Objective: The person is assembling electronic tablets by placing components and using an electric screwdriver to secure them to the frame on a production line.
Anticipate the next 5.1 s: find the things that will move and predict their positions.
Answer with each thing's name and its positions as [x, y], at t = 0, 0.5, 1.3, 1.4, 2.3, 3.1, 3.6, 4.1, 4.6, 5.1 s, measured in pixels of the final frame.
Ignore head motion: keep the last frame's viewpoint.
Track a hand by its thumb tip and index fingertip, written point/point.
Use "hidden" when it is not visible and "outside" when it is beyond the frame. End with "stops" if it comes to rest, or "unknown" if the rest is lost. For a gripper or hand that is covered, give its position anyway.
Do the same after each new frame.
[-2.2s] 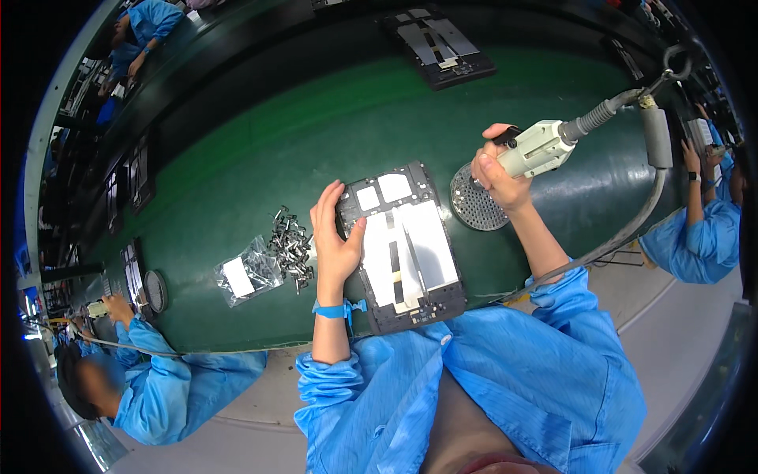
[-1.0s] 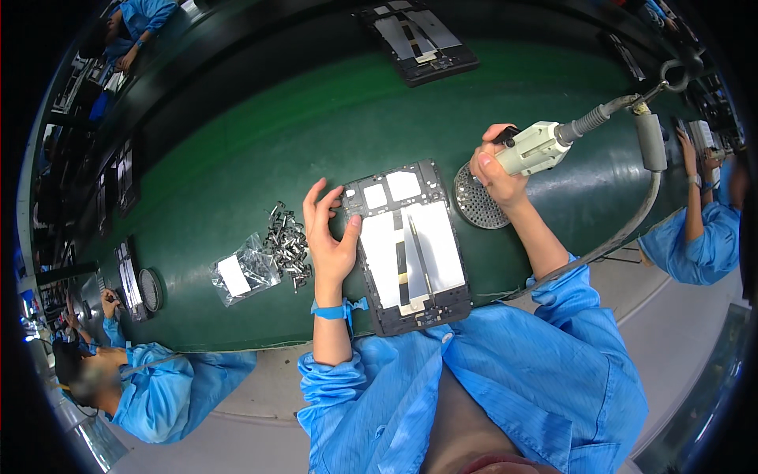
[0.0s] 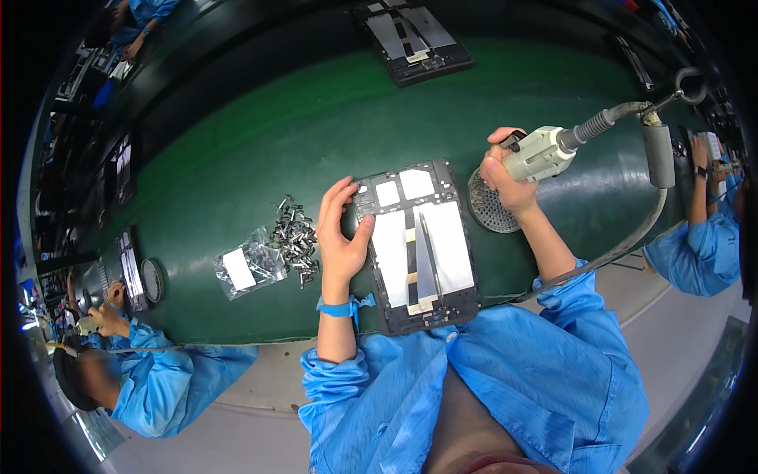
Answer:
white electric screwdriver: [540, 154] [541, 151] [556, 144] [557, 144] [455, 134] [403, 143] [431, 128] [441, 128] [484, 117] [438, 116]
small metallic flex component: hidden hidden [333, 192] [339, 192] [367, 191] hidden hidden hidden hidden hidden
left hand: [370, 216]/[358, 186] [331, 218]/[327, 205] [322, 192]/[323, 184] [329, 192]/[331, 184] [361, 191]/[361, 190] [363, 193]/[364, 192] [358, 194]/[361, 192] [373, 203]/[367, 196] [396, 196]/[395, 189] [347, 185]/[350, 179]
right hand: [484, 160]/[492, 141] [492, 156]/[503, 127] [501, 153]/[507, 115] [499, 154]/[504, 116] [382, 163]/[384, 131] [348, 170]/[351, 146] [366, 151]/[370, 128] [370, 152]/[375, 128] [398, 145]/[398, 113] [368, 148]/[370, 121]

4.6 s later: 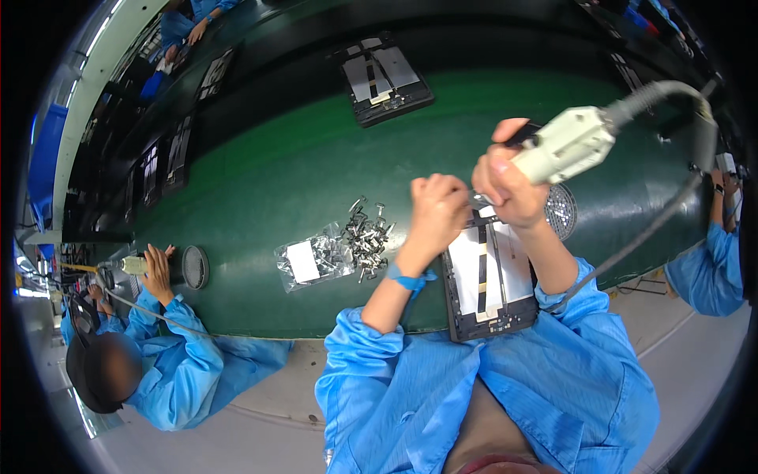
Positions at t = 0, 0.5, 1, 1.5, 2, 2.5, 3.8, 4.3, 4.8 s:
white electric screwdriver: [565, 146] [525, 141] [486, 157] [484, 161] [473, 171] [505, 141] [636, 158] [621, 181] [613, 166]
black tablet frame with silver panel: [383, 78] [383, 78] [383, 78] [383, 78] [383, 78] [383, 78] [312, 98] [415, 107] [494, 238]
left hand: [465, 208]/[466, 201] [420, 194]/[421, 189] [431, 204]/[433, 202] [432, 203]/[433, 202] [430, 200]/[429, 202] [437, 245]/[417, 252] [288, 123]/[283, 130] [348, 154]/[315, 130] [451, 299]/[419, 260]
right hand: [497, 161]/[495, 134] [464, 160]/[465, 137] [434, 174]/[438, 153] [430, 179]/[435, 161] [424, 188]/[429, 171] [452, 158]/[454, 135] [587, 154]/[597, 138] [580, 179]/[590, 163] [573, 164]/[583, 151]

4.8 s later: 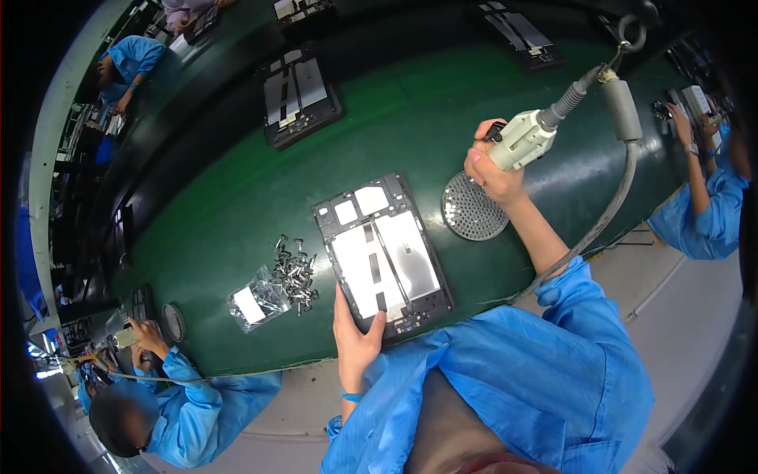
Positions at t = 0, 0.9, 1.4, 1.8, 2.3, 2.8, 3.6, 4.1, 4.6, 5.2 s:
white electric screwdriver: [521, 140] [518, 149] [519, 157] [514, 155] [513, 147] [514, 149] [467, 151] [444, 156] [411, 161] [375, 166]
black tablet frame with silver panel: [383, 257] [387, 253] [386, 254] [382, 256] [371, 280] stops
small metallic flex component: hidden hidden hidden hidden hidden hidden [329, 202] [328, 202] [331, 200] [342, 220]
left hand: [379, 314]/[340, 284] [345, 286]/[342, 277] [347, 286]/[342, 278] [350, 286]/[342, 278] [335, 282]/[332, 275] [291, 234]/[293, 224] [326, 205]/[323, 200] [323, 207]/[323, 202] [325, 202]/[325, 202] [335, 226]/[336, 220]
right hand: [470, 152]/[479, 134] [465, 161]/[472, 143] [463, 167]/[472, 152] [459, 168]/[467, 149] [462, 158]/[468, 129] [455, 164]/[456, 131] [409, 176]/[408, 145] [383, 185]/[382, 153] unknown

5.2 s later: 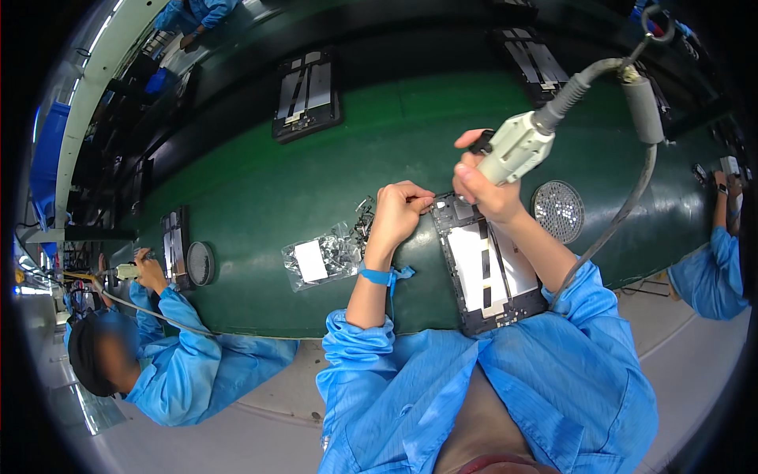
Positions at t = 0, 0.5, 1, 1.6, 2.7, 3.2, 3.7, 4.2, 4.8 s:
white electric screwdriver: [516, 147] [482, 153] [477, 156] [469, 164] [515, 125] [659, 147] [666, 153] [670, 155] [599, 164]
black tablet frame with silver panel: [488, 261] [488, 261] [488, 261] [488, 261] [488, 260] [443, 103] [467, 55] stops
black tablet frame with silver panel: [537, 64] [537, 64] [537, 64] [537, 64] [537, 64] [537, 64] [537, 64] [488, 65] [491, 241]
right hand: [457, 168]/[458, 143] [430, 173]/[432, 153] [427, 176]/[428, 158] [423, 179]/[427, 166] [460, 139]/[463, 118] [613, 125]/[617, 103] [626, 128]/[633, 112] [625, 129]/[633, 116] [563, 163]/[571, 151]

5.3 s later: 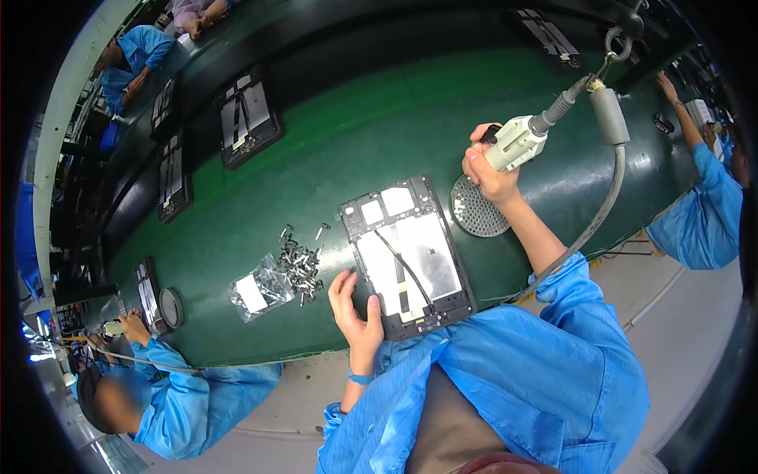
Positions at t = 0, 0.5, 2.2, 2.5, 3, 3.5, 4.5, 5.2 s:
white electric screwdriver: [515, 142] [509, 144] [499, 146] [511, 144] [509, 143] [536, 146] [506, 143] [507, 144]
left hand: [373, 296]/[353, 275] [371, 297]/[357, 280] [315, 224]/[314, 218] [311, 221]/[311, 218] [320, 226]/[315, 219] [470, 192]/[465, 185] [427, 195]/[430, 191] [416, 199]/[417, 193]
right hand: [468, 151]/[475, 135] [461, 158]/[465, 142] [453, 160]/[458, 131] [461, 156]/[467, 123] [462, 155]/[467, 124] [483, 153]/[489, 121] [462, 154]/[467, 134] [462, 156]/[467, 136]

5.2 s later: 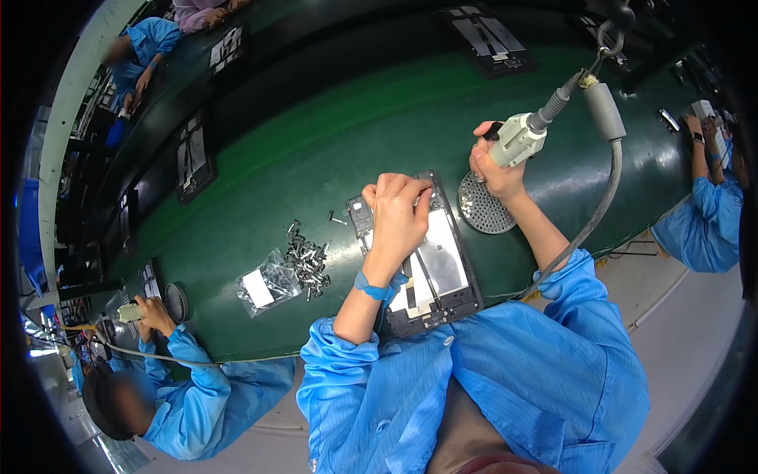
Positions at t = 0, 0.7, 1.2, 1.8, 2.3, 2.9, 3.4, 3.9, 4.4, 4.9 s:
white electric screwdriver: [518, 140] [531, 139] [522, 142] [523, 145] [519, 146] [522, 145] [522, 150] [531, 140] [469, 139] [384, 149]
small metallic flex component: [335, 217] [335, 217] [335, 217] [335, 217] [335, 217] [335, 217] [337, 213] [339, 209] [355, 198] [362, 205]
left hand: [427, 193]/[428, 187] [465, 187]/[470, 181] [459, 186]/[461, 180] [460, 186]/[456, 183] [458, 186]/[456, 184] [458, 186]/[458, 186] [374, 187]/[375, 183] [330, 208]/[330, 203] [350, 199]/[348, 196] [355, 208]/[354, 203]
right hand: [473, 151]/[478, 131] [483, 150]/[488, 130] [479, 152]/[482, 132] [476, 158]/[480, 137] [472, 155]/[478, 137] [472, 163]/[474, 143] [476, 158]/[483, 138] [477, 152]/[484, 122] [411, 166]/[408, 135] [338, 183]/[335, 158]

